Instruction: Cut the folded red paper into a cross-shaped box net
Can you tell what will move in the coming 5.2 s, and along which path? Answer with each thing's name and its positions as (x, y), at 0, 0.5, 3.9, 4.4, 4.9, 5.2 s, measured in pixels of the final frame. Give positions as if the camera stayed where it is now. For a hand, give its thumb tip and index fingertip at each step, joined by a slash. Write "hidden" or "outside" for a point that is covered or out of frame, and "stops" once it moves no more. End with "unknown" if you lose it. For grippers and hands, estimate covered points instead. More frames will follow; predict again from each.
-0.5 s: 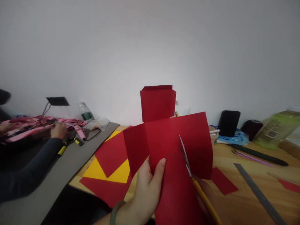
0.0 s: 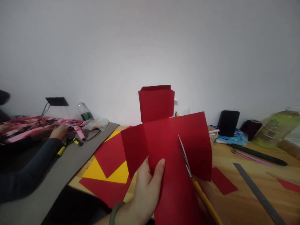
red paper box net: (167, 150) (167, 150) (172, 128) (166, 127) stops
left hand: (162, 157)/(161, 150) (162, 157)/(162, 152) (139, 140)/(136, 136) (139, 140)/(132, 132) stops

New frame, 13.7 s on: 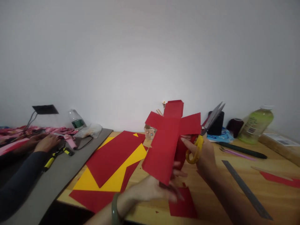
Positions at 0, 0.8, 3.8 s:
red paper box net: (168, 137) (171, 143) (155, 144)
yellow-handled scissors: (203, 133) (203, 134) (184, 175)
left hand: (171, 192)/(180, 173) (163, 133)/(168, 132) (145, 144)/(131, 155)
right hand: (182, 137)/(186, 134) (184, 140)/(190, 136) (180, 188)/(186, 196)

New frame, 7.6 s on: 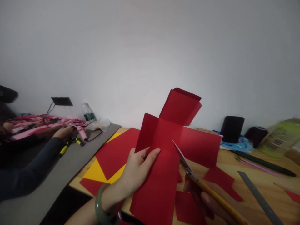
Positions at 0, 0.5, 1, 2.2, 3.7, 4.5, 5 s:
red paper box net: (167, 149) (168, 148) (168, 148) (161, 138) (183, 123) (188, 127) (187, 126)
yellow-handled scissors: hidden (197, 180) (198, 180) (209, 176) (186, 188) (184, 189) hidden
left hand: (158, 148)/(152, 164) (159, 148)/(154, 165) (160, 148)/(154, 164) (153, 137)/(149, 152) (150, 156)/(149, 156) (150, 156)/(152, 153) (150, 154)/(152, 152)

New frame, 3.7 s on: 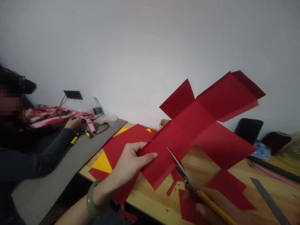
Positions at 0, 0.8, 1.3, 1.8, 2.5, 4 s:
red paper box net: (197, 122) (202, 127) (201, 125) (202, 124) (204, 124) (185, 110)
right hand: (189, 199)/(185, 204) (184, 203)/(183, 201) unknown

